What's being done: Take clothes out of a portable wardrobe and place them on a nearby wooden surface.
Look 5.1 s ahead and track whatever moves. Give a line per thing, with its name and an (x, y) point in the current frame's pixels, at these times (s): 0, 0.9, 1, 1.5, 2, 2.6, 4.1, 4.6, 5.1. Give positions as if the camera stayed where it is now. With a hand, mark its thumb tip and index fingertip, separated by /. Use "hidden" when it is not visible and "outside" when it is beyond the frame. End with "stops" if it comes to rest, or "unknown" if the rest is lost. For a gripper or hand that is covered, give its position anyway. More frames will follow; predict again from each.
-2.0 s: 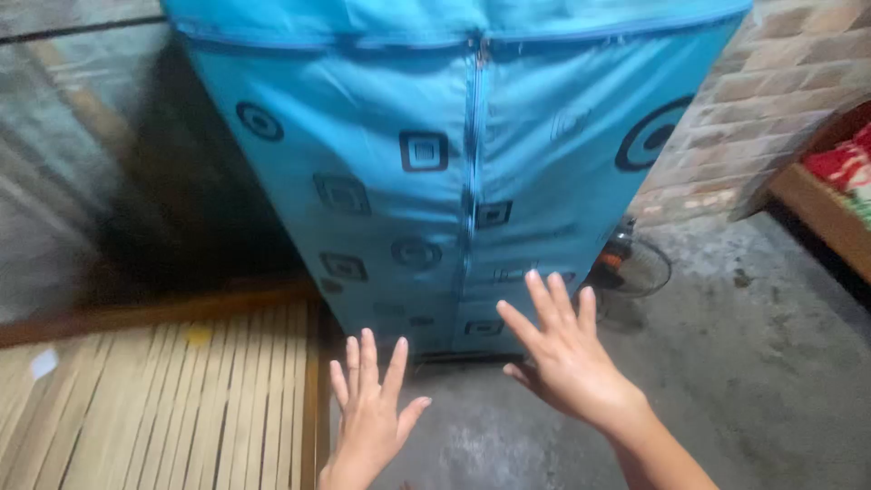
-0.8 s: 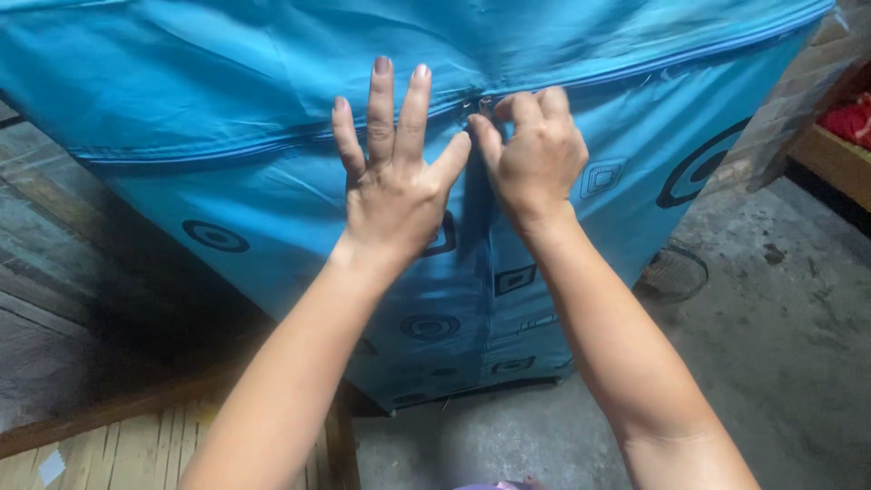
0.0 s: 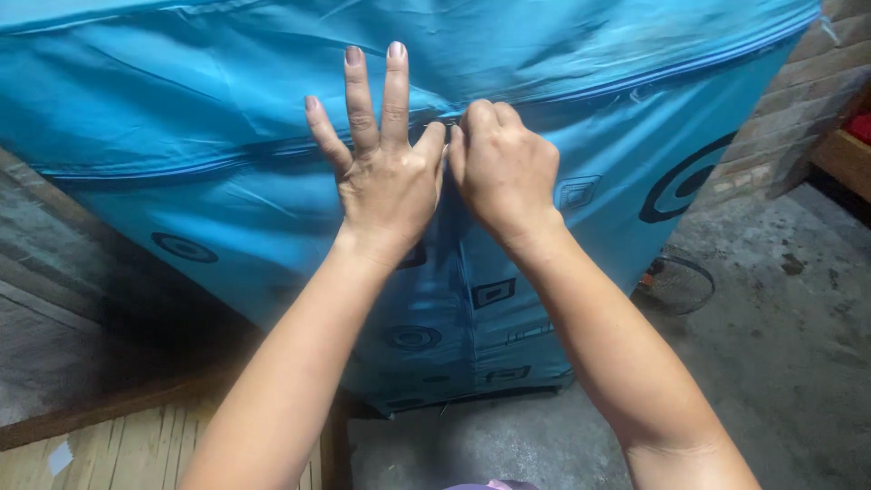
blue fabric wardrobe with zippered flaps: (449, 218) (490, 217) (494, 220) (516, 212) (471, 215) (444, 237) (448, 240) (440, 240) (429, 245)
left hand: (438, 135)/(429, 148) (517, 134)/(501, 146) (514, 138)/(496, 151) (515, 150)/(492, 166) (416, 194)/(404, 182) (381, 207)/(371, 201) (385, 152)/(399, 167) (239, 174)/(234, 181) (175, 188)/(149, 195)
right hand: (453, 127)/(473, 129) (570, 121)/(588, 120) (615, 108)/(632, 109) (814, 47)/(817, 54) (822, 94)/(812, 90) (447, 151)/(455, 123) (502, 122)/(499, 158) (512, 119)/(493, 146) (520, 118)/(484, 126)

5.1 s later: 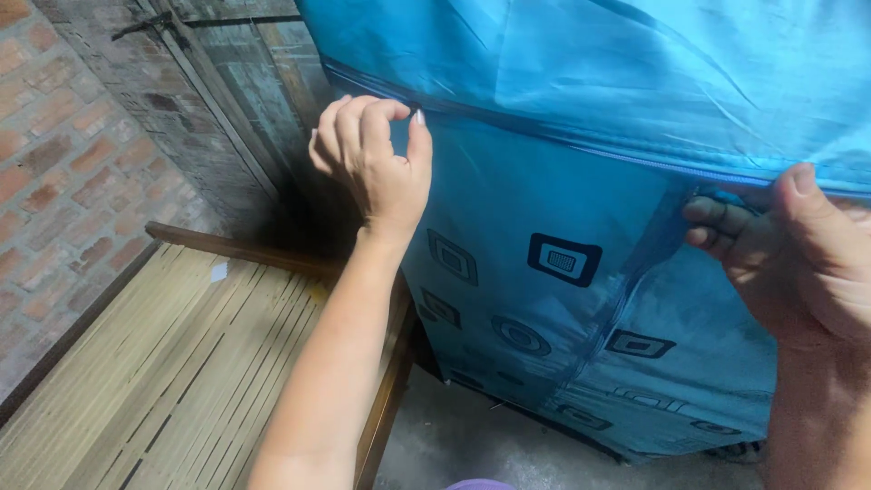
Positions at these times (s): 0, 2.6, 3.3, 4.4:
blue fabric wardrobe with zippered flaps: (612, 259) (618, 253) (626, 248) (620, 236)
left hand: (418, 117)/(401, 115) (359, 98)/(348, 99) (664, 201)/(689, 153) (650, 181)/(644, 186)

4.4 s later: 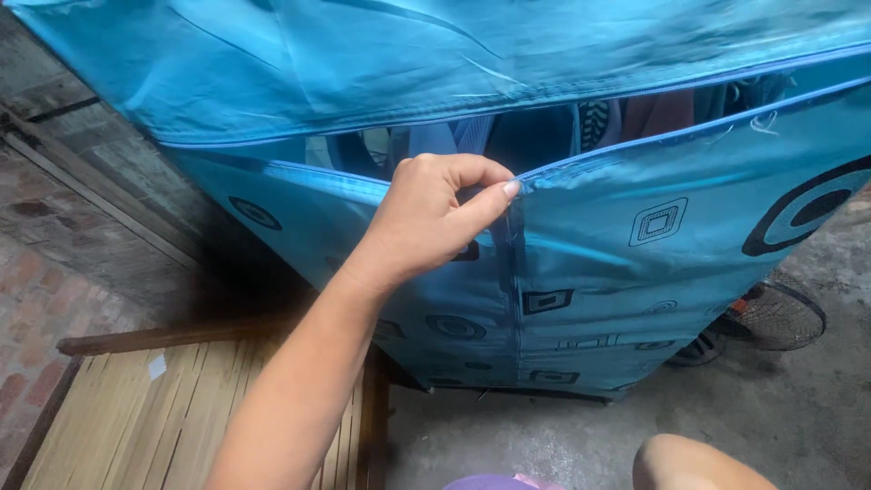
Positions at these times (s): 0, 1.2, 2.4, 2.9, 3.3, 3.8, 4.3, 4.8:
blue fabric wardrobe with zippered flaps: (504, 245) (502, 245) (509, 231) (523, 241) (535, 251) (534, 263) (546, 286) (537, 317)
left hand: (508, 186)/(510, 188) (516, 169)/(514, 164) (489, 375)/(493, 364) (496, 397)/(507, 364) (477, 413)/(481, 371) (490, 387)/(486, 371) (507, 375)/(518, 351) (476, 396)/(475, 382)
right hand: (651, 427)/(621, 408) (512, 291)/(507, 304) (521, 368)/(525, 389) (524, 369)/(522, 376) (522, 358)/(525, 362) (528, 354)/(525, 360) (537, 363)/(533, 368) (533, 388)/(531, 393)

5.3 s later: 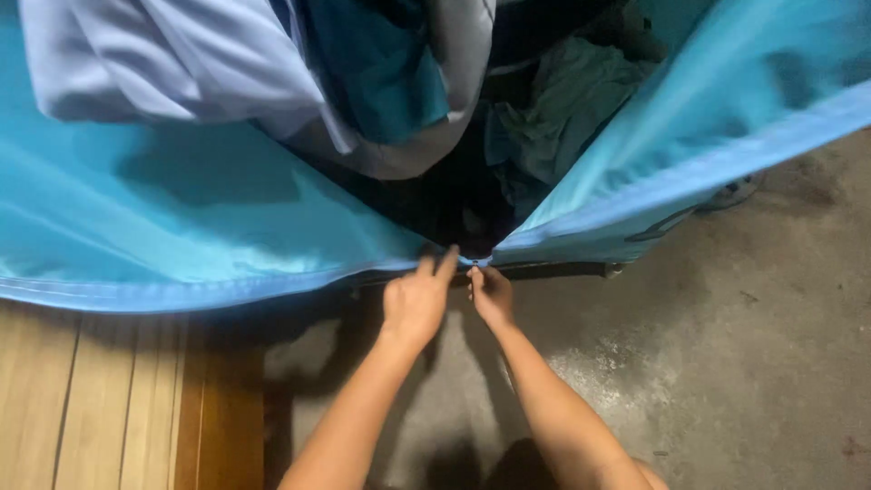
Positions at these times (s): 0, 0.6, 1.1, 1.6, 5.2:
blue fabric wardrobe with zippered flaps: (456, 163) (441, 169) (422, 161) (435, 155) outside
left hand: (436, 287)/(455, 253) (400, 309)/(403, 291) (396, 320)/(397, 294) (386, 307)/(381, 291) unknown
right hand: (474, 269)/(469, 278) (482, 266)/(493, 284) (483, 244)/(483, 245) (457, 290)/(448, 278) (598, 325)/(589, 250)

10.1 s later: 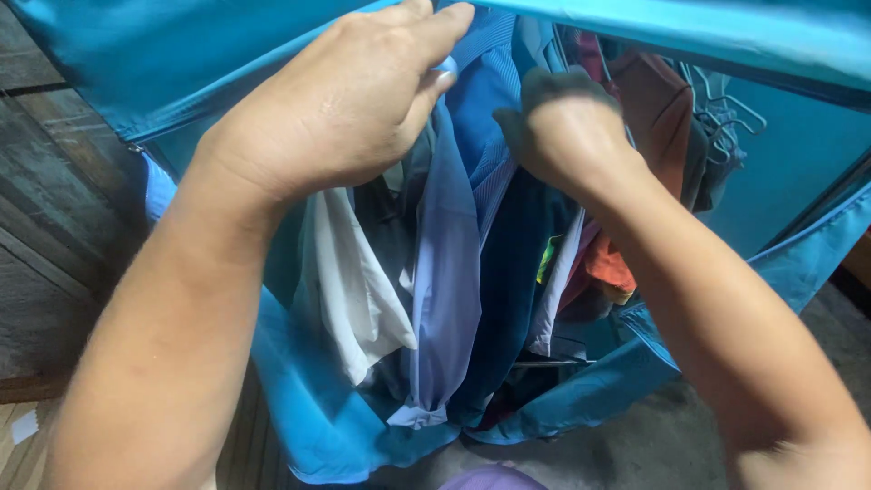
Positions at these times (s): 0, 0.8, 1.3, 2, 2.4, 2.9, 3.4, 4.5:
blue fabric wardrobe with zippered flaps: (476, 231) (486, 212) (483, 219) (466, 211) stops
blue striped shirt on a hanger: (486, 143) (493, 134) (515, 145) (543, 310) (556, 353) (553, 353) (551, 354) (601, 400)
left hand: (451, 68)/(473, 11) (444, 75)/(468, 8) (451, 81)/(475, 15) (448, 101)/(441, 35) (526, 245)/(539, 180) (397, 231)/(397, 222) (501, 261)/(521, 150) (439, 269)/(428, 231)
right hand: (498, 116)/(532, 107) (498, 67)/(497, 73) (540, 48)/(535, 47) (641, 403)/(623, 375) (654, 426)/(643, 391) unknown

